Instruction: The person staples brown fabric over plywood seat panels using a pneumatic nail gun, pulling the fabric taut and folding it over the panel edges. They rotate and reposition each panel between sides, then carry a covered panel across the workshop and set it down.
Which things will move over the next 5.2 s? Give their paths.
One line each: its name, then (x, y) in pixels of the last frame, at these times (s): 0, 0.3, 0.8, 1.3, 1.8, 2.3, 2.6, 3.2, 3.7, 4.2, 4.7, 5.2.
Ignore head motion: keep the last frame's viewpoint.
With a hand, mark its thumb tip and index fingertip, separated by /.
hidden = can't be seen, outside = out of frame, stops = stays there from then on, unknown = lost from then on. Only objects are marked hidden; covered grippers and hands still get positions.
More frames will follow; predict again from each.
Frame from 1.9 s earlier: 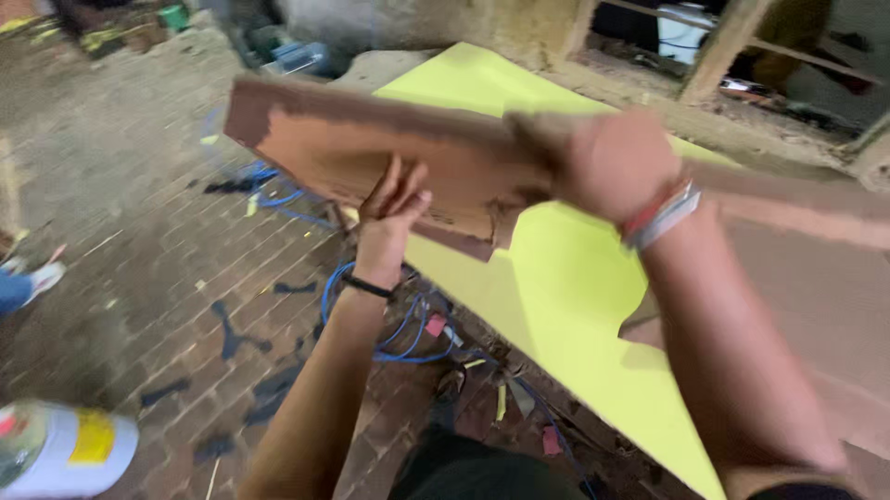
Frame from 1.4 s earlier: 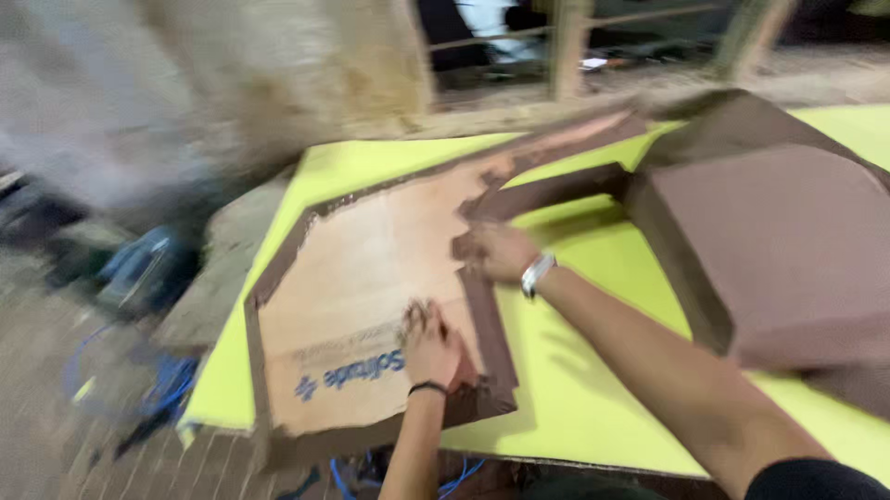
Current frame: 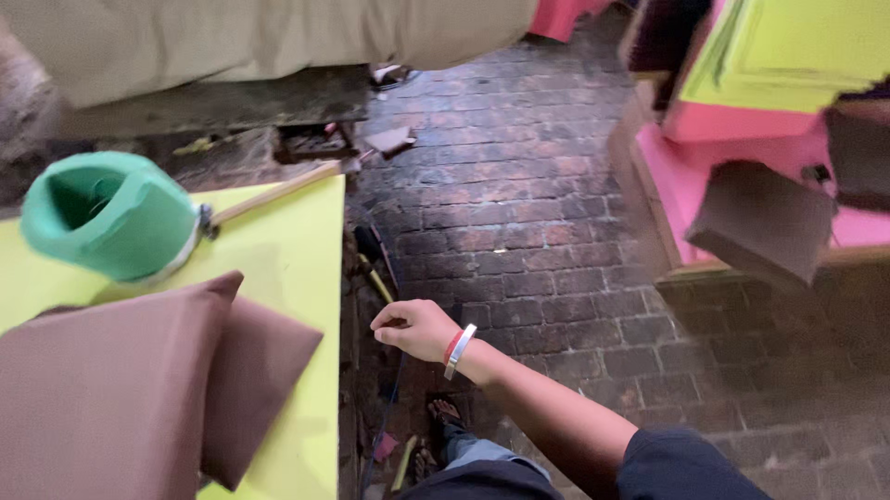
plywood seat panel with loose brown fabric cover: (104, 403) (204, 292) (527, 102) outside outside outside outside outside outside outside outside outside
left hand: (233, 459)/(255, 443) (261, 385)/(278, 365) (436, 237)/(444, 231) (479, 115)/(482, 115) outside outside outside outside outside outside outside outside
right hand: (382, 334)/(378, 325) (473, 308)/(470, 292) (637, 169)/(650, 162) (649, 79)/(638, 99) (638, 4)/(633, 13) outside outside outside outside outside outside outside

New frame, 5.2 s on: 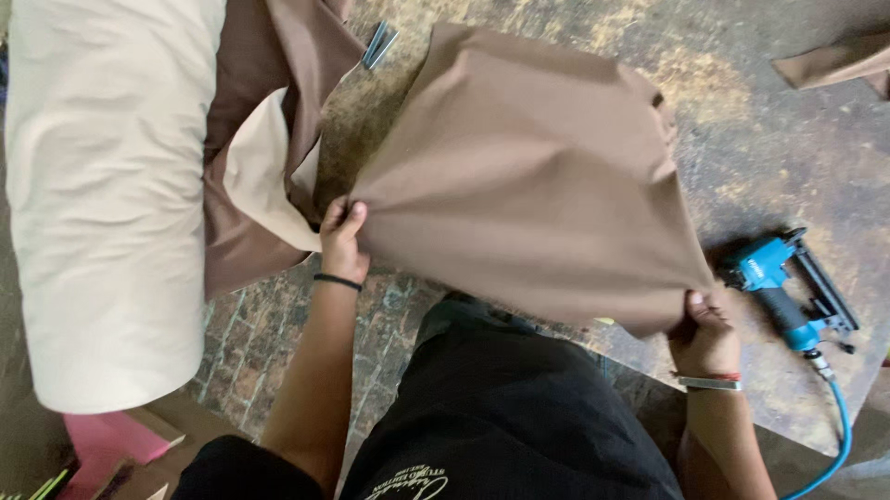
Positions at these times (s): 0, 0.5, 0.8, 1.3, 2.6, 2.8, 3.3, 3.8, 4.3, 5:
plywood seat panel with loose brown fabric cover: (535, 174) (549, 190) (555, 194) (535, 187) (537, 189) (540, 193) (545, 189) (545, 197) (545, 205) (564, 179)
left hand: (368, 211)/(363, 206) (390, 243)/(385, 234) (400, 252)/(393, 238) (432, 96)/(415, 88) (440, 65)/(424, 37) (535, 129)/(528, 83) (611, 191)/(630, 145) (559, 241)/(574, 193) (479, 244)/(485, 207) (428, 136)/(438, 150)
right hand: (695, 302)/(687, 290) (669, 320)/(665, 319) (670, 331)/(669, 329) (702, 170)/(700, 170) (683, 162)/(688, 170) (684, 161)/(683, 168) (666, 229)/(692, 223) (632, 295)/(658, 288) (641, 327)/(667, 319) (727, 217)/(697, 210)

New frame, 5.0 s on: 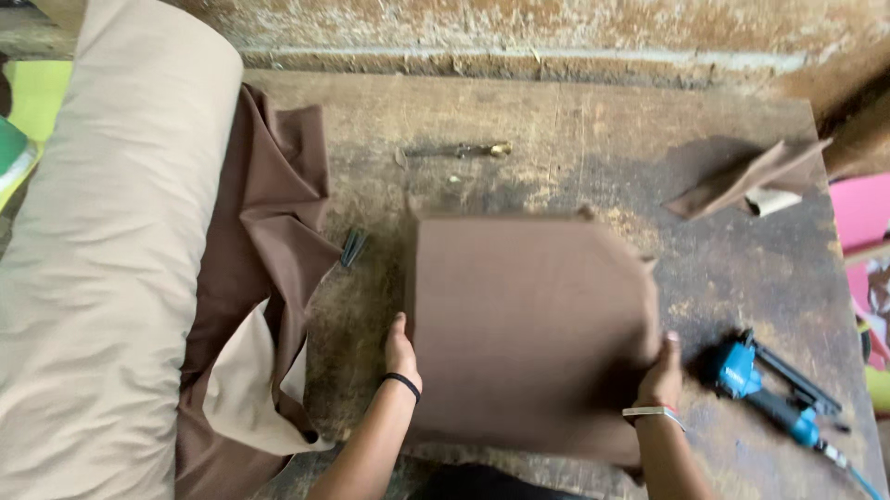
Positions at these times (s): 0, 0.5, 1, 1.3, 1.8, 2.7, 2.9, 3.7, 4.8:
plywood seat panel with loose brown fabric cover: (531, 333) (532, 304) (527, 339) (532, 331) (532, 331) (532, 331) (532, 331) (532, 331) (549, 358)
blue pneumatic staple gun: (772, 389) (772, 389) (778, 406) (768, 403) (589, 305) (541, 365) (537, 375) (631, 328) (516, 270)
strip of metal staples: (349, 246) (349, 246) (349, 246) (349, 246) (349, 246) (372, 243) (433, 276) hidden hidden
left hand: (400, 313)/(409, 321) (425, 301)/(420, 277) (430, 336)/(415, 303) (500, 345)/(498, 321) (546, 336)/(529, 279) (384, 246)/(378, 247) (438, 274)/(440, 270) (511, 340)/(534, 343) (444, 225)/(436, 240)
right hand: (675, 334)/(648, 329) (665, 327)/(669, 298) (736, 412)/(754, 394) (724, 413)/(765, 376) (580, 295)/(566, 290) (545, 352)/(533, 339) (552, 366)/(535, 347) (642, 321)/(619, 301) (514, 286)/(529, 289)

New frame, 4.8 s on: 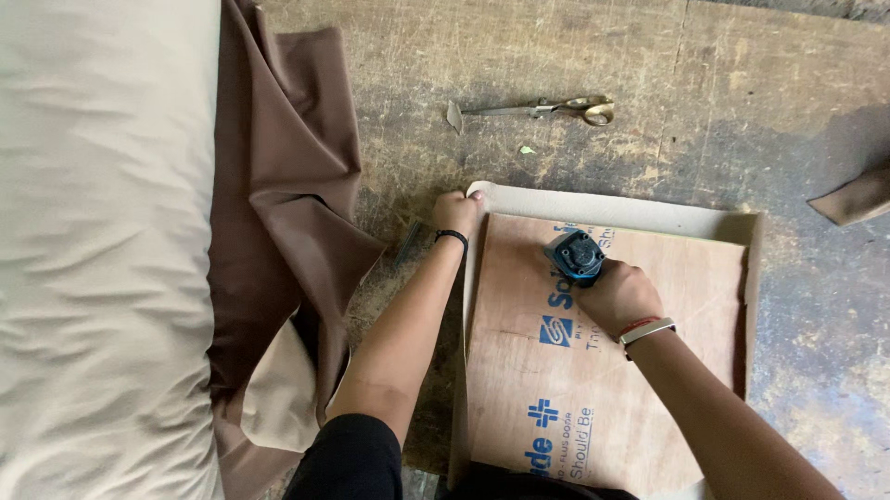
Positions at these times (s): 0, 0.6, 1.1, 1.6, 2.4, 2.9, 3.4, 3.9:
plywood seat panel with loose brown fabric cover: (605, 354) (604, 352) (607, 346) (610, 354) (562, 345) (555, 361) (559, 357) (561, 351)
blue pneumatic staple gun: (584, 267) (583, 264) (549, 235) (650, 269) (854, 353) (854, 353) (854, 353) (824, 331)
left hand: (484, 185)/(472, 204) (507, 230)/(511, 226) (538, 268)/(525, 247) (540, 275)/(529, 244) (708, 290)/(707, 249) (680, 322)/(687, 285) (682, 339)/(702, 299) (680, 353)/(689, 314)
right hand: (578, 283)/(593, 283) (580, 280)/(595, 285) (546, 247)/(564, 241) (627, 277)/(656, 274) (728, 258)/(716, 264) (721, 279)/(723, 283) (706, 339)/(714, 328) (774, 334)/(836, 314)

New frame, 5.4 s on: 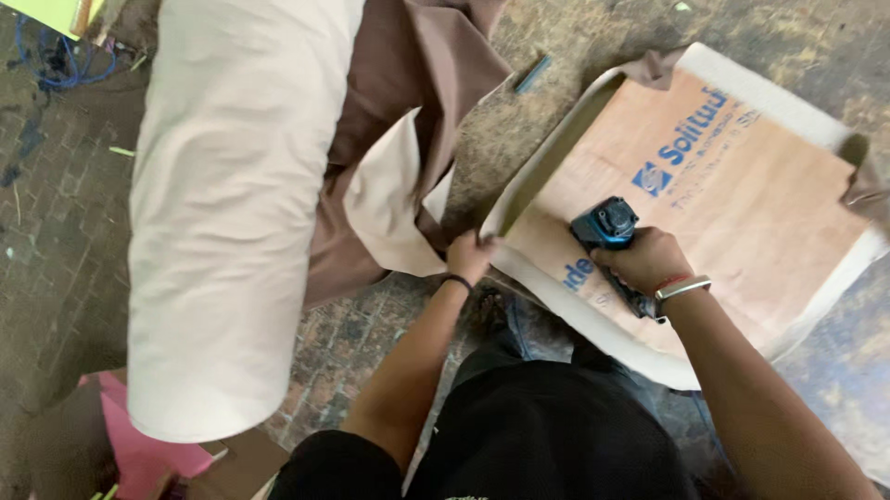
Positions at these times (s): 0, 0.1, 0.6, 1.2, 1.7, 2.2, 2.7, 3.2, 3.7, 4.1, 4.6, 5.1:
plywood seat panel with loose brown fabric cover: (684, 211) (685, 211) (708, 220) (687, 220) (685, 243) (689, 263) (685, 272) (680, 268) (678, 239) (665, 228) (656, 219) (659, 218)
blue pneumatic staple gun: (612, 243) (600, 239) (607, 244) (598, 239) (602, 252) (580, 338) (540, 324) (609, 386) (846, 435) (840, 410) stops
left hand: (494, 233)/(480, 243) (501, 237)/(484, 252) (523, 259)/(508, 261) (501, 258)/(496, 273) (534, 266)/(525, 278) (546, 290)/(560, 278) (554, 295)/(548, 284) (552, 285)/(540, 278) (664, 334)/(688, 316) (662, 348)/(682, 285) (657, 341)/(677, 281) (647, 338)/(678, 283)
right hand: (596, 256)/(618, 266) (589, 254)/(612, 258) (593, 259)/(619, 263) (583, 248)/(605, 253) (590, 263)/(614, 269) (559, 359)/(578, 358) (523, 336)/(535, 344) (577, 390)/(583, 410) (794, 418)/(867, 412) (673, 386)/(641, 398) (654, 367)/(640, 375) (659, 353)/(648, 368)

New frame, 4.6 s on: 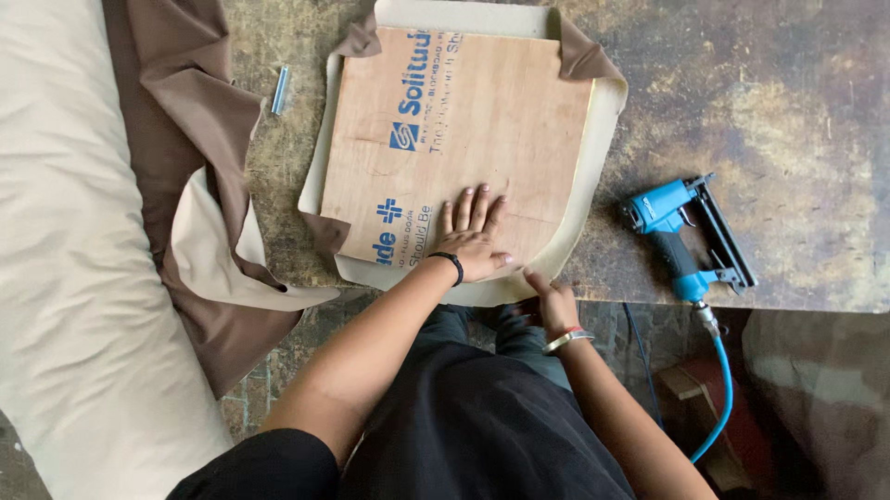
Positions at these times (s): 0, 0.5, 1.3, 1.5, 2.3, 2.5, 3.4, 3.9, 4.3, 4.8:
plywood seat panel with loose brown fabric cover: (459, 150) (461, 147) (455, 147) (456, 143) (456, 137) (461, 145) (486, 185) (394, 87) (396, 121) (393, 148)
blue pneumatic staple gun: (688, 236) (688, 236) (688, 223) (688, 222) (568, 256) (597, 268) (518, 237) (632, 176) (637, 151) (655, 134)
left hand: (508, 257)/(500, 195) (503, 258)/(503, 197) (520, 236)/(508, 196) (516, 231)/(510, 194) (499, 222)/(507, 194) (478, 225)/(488, 201) (407, 30)/(419, 34) (202, 84)/(218, 80) (186, 113)/(288, 72) outside
right hand: (534, 279)/(525, 292) (525, 265)/(526, 283) (649, 240)/(697, 210) (651, 242)/(702, 200) (553, 267)/(575, 271) (575, 275)/(586, 286) (494, 274)/(510, 224) (603, 205)/(630, 161) (596, 154)/(619, 116) outside

